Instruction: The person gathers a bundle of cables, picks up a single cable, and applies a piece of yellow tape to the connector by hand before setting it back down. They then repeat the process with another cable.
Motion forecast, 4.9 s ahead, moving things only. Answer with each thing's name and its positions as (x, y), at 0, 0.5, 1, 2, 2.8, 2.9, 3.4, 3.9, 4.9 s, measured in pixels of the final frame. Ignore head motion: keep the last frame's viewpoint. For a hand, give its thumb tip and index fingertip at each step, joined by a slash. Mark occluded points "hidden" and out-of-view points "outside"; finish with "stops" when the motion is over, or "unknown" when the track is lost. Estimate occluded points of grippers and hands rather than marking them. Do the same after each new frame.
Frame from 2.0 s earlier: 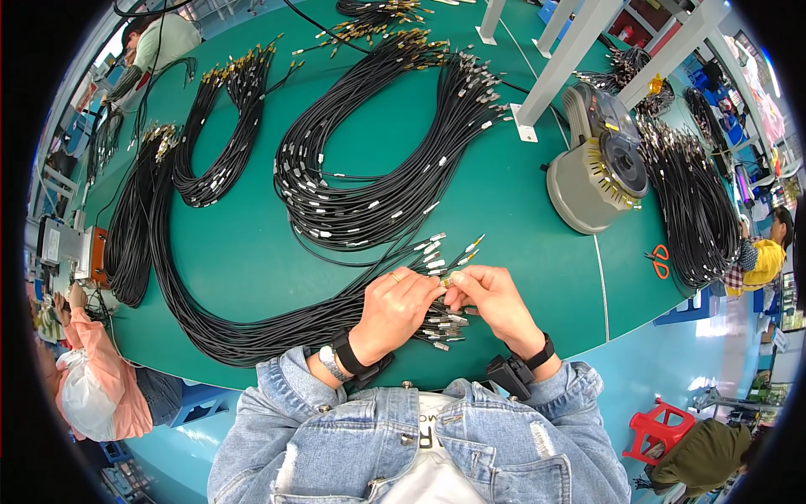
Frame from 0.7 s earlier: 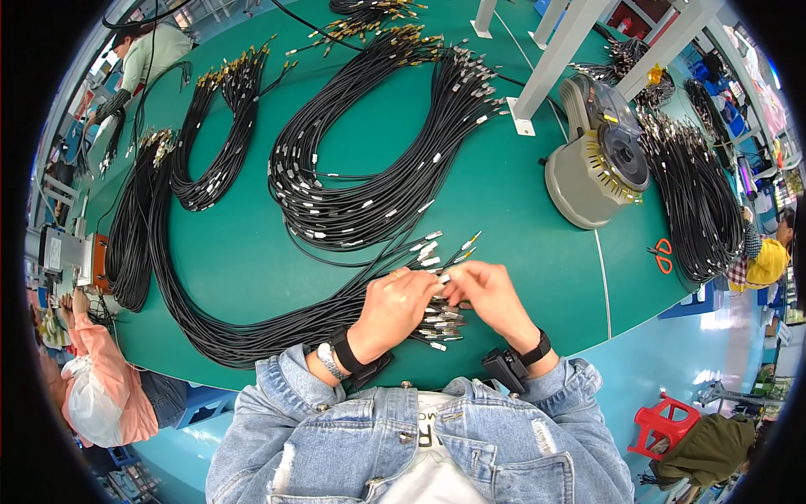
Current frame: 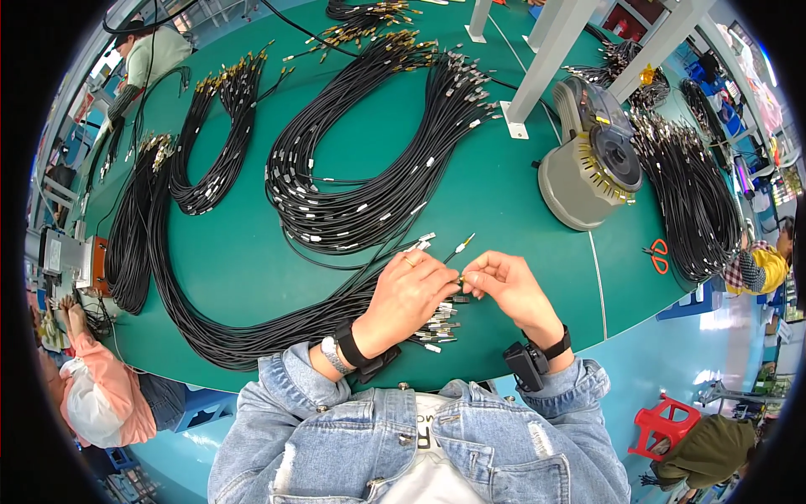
black cable with metal connector: (453, 281) (458, 285) (460, 284) (465, 283) (450, 297) (450, 297) hidden hidden hidden
black cable with metal connector: (451, 256) (451, 256) (451, 256) (451, 256) (464, 273) (467, 280) (478, 285) stops
left hand: (450, 287)/(453, 272) (454, 288)/(449, 282) (458, 290)/(454, 283) (462, 288)/(460, 282) (447, 258)/(448, 247) (441, 253)/(442, 242) (479, 293)/(475, 283) (483, 292)/(476, 283) (489, 290)/(476, 286)
right hand: (471, 273)/(468, 279) (471, 276)/(471, 288) (470, 278)/(466, 271) (476, 276)/(473, 289) (485, 258)/(486, 253) (486, 269)/(488, 265) (494, 271)/(493, 279) (494, 269)/(502, 290) (495, 269)/(503, 291)

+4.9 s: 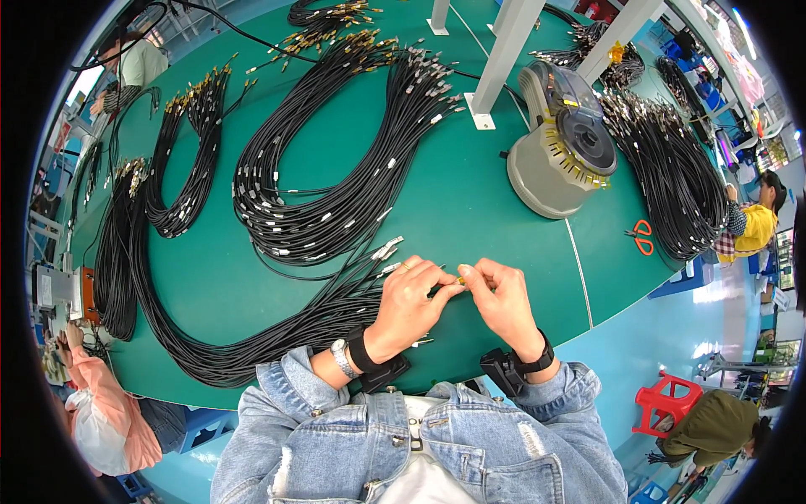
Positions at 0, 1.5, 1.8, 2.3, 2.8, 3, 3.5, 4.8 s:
bundle of black cables: (220, 365) (220, 365) (220, 365) (220, 365) (220, 365) (220, 365) (215, 362) (175, 364)
left hand: (460, 289)/(446, 286) (461, 289)/(454, 285) (461, 291)/(454, 287) (462, 293)/(455, 289) (394, 300)/(387, 276) (250, 278)/(238, 259) (181, 282)/(145, 272) (114, 276)/(102, 261)
right hand: (463, 267)/(475, 288) (471, 278)/(479, 291) (469, 280)/(481, 293) (469, 283)/(480, 295) (488, 271)/(491, 281) (443, 314)/(450, 299) (348, 352)/(302, 321) (268, 328)/(253, 324)

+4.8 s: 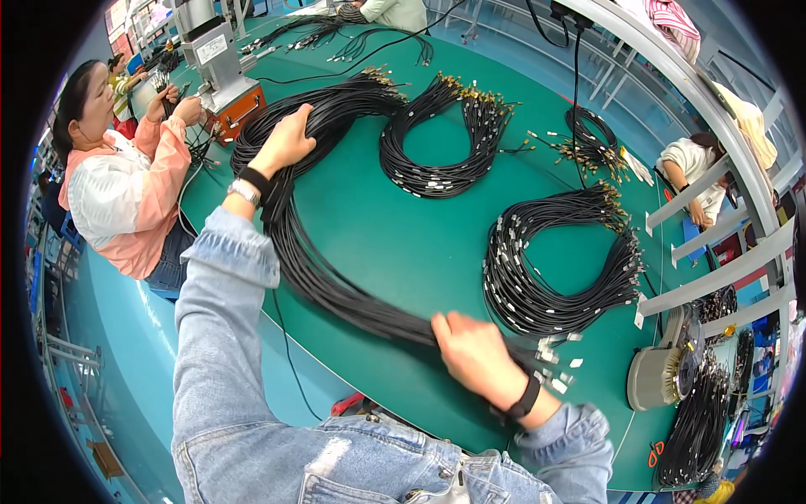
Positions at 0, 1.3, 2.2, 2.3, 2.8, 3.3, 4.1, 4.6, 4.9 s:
bundle of black cables: (309, 275) (285, 241) stops
bundle of black cables with white labels: (510, 280) (510, 280) (505, 258) (502, 252) (453, 246) (457, 292) (463, 308) stops
black cable with metal connector: hidden hidden hidden hidden (527, 363) (527, 363) (541, 410) (561, 418) (570, 411)
piece of yellow tape: hidden hidden hidden hidden hidden hidden (671, 399) (668, 414) (584, 427)
left hand: (308, 138)/(309, 113) (301, 177)/(311, 144) (513, 322)/(544, 287) (496, 316)/(522, 293) (444, 337)/(495, 290) (495, 372)/(533, 341) (502, 387)/(511, 383) (554, 418)/(558, 414) (565, 413)/(570, 410)
right hand: (449, 341)/(446, 330) (399, 186)/(392, 163) (574, 318)/(591, 294) (573, 323)/(591, 298) (570, 369)/(586, 341) (570, 382)/(574, 363) (676, 403)/(672, 400) (663, 421)/(661, 422) (581, 433)/(580, 435)

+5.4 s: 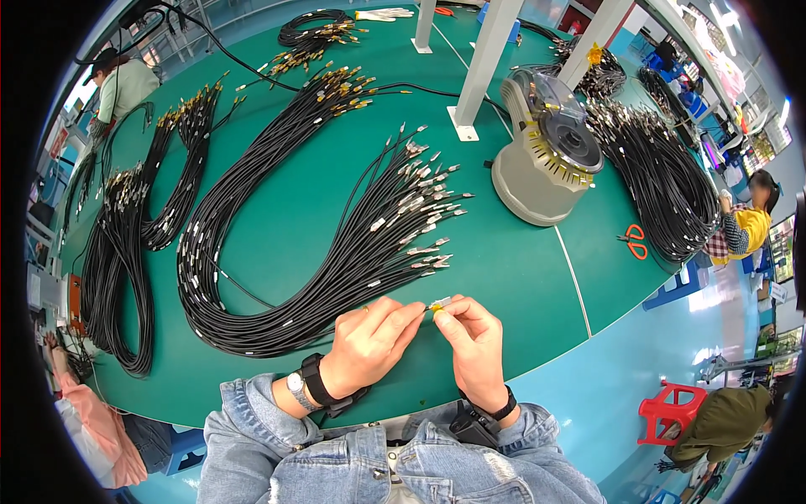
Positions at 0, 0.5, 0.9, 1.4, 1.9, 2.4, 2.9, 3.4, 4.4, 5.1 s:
black cable with metal connector: (426, 307) (424, 309) (423, 310) (428, 311) (423, 307) (418, 311) (414, 310) (415, 312) (418, 320) (395, 362)
piece of yellow tape: (436, 307) (434, 306) (433, 307) (435, 313) (432, 311) (427, 310) (427, 308) (427, 309) (427, 315) (402, 359)
left hand: (413, 318)/(415, 308) (409, 318)/(412, 315) (411, 317)/(411, 317) (409, 319)/(432, 303) (411, 315)/(424, 295) (409, 317)/(408, 313) (410, 312)/(408, 306) (412, 317)/(412, 303) (414, 323)/(417, 323) (389, 361)/(391, 385)
right hand: (436, 318)/(437, 320) (433, 318)/(435, 318) (433, 318)/(433, 319) (433, 323)/(431, 318) (434, 318)/(429, 310) (429, 321)/(428, 321) (432, 322)/(432, 320) (430, 321)/(430, 319) (429, 322)/(429, 317) (417, 354)/(411, 353)

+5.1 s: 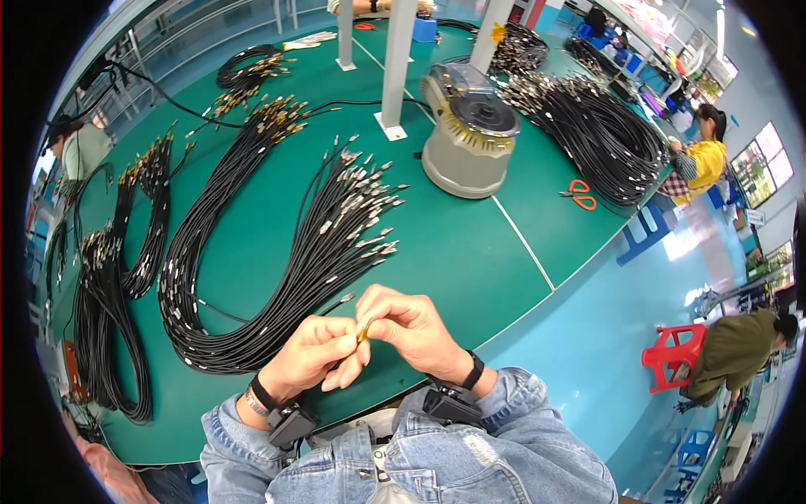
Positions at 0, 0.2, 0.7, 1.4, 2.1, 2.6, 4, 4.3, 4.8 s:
black cable with metal connector: (356, 336) (369, 355) (375, 326) (359, 341) (361, 356) stops
piece of yellow tape: (361, 333) (374, 354) (389, 324) (374, 337) (383, 353) stops
piece of yellow tape: hidden hidden hidden hidden hidden (514, 145) (337, 291) stops
orange-handled scissors: (579, 194) (579, 194) (568, 193) (452, 234) stops
left hand: (351, 338)/(359, 361) (367, 356)/(371, 372) (363, 335)/(362, 328) (347, 351)/(347, 345) (340, 319)/(333, 310) (345, 316)/(337, 308) (334, 305)/(319, 288) stops
right hand: (373, 324)/(368, 325) (415, 274)/(406, 278) (566, 202)/(568, 193) (385, 345)/(378, 327) (461, 237)/(458, 225) (520, 145)/(514, 146) (342, 300)/(343, 298) stops

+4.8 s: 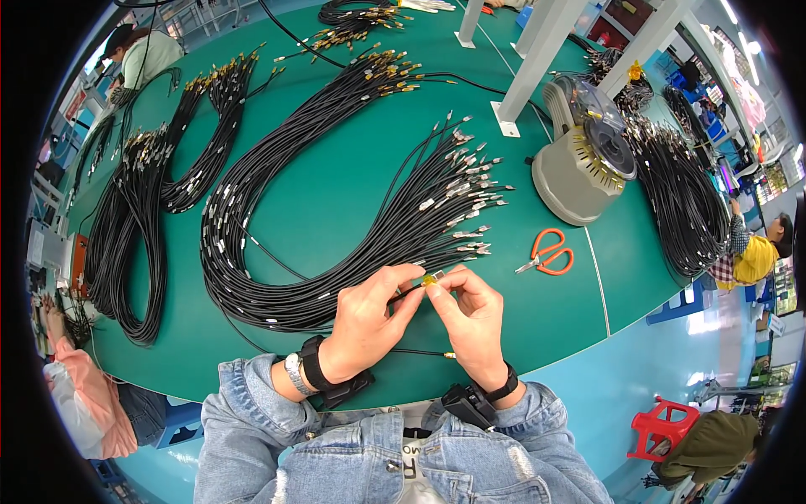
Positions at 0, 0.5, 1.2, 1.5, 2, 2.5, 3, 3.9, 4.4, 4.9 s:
black cable with metal connector: (417, 285) (423, 285) (418, 280) (419, 282) (418, 281) (420, 289) (419, 290) (413, 303) (424, 305) (415, 330)
piece of yellow tape: (428, 281) (430, 283) (424, 278) (425, 280) (425, 281) (426, 286) (426, 286) (424, 297) (432, 302) (434, 328)
left hand: (419, 291)/(416, 270) (418, 291)/(424, 276) (418, 288)/(420, 280) (415, 287)/(415, 285) (415, 283)/(416, 286) (415, 288)/(416, 296) (416, 288)/(417, 303) (425, 288)/(423, 311) (429, 310)/(428, 317) (417, 307)/(417, 291)
right hand: (430, 291)/(431, 289) (431, 294)/(431, 290) (431, 293)/(429, 283) (430, 290)/(430, 283) (429, 296)/(427, 293) (430, 294)/(428, 293) (431, 291)/(430, 290) (440, 290)/(431, 283) (446, 297)/(441, 293) (571, 240)/(565, 237)

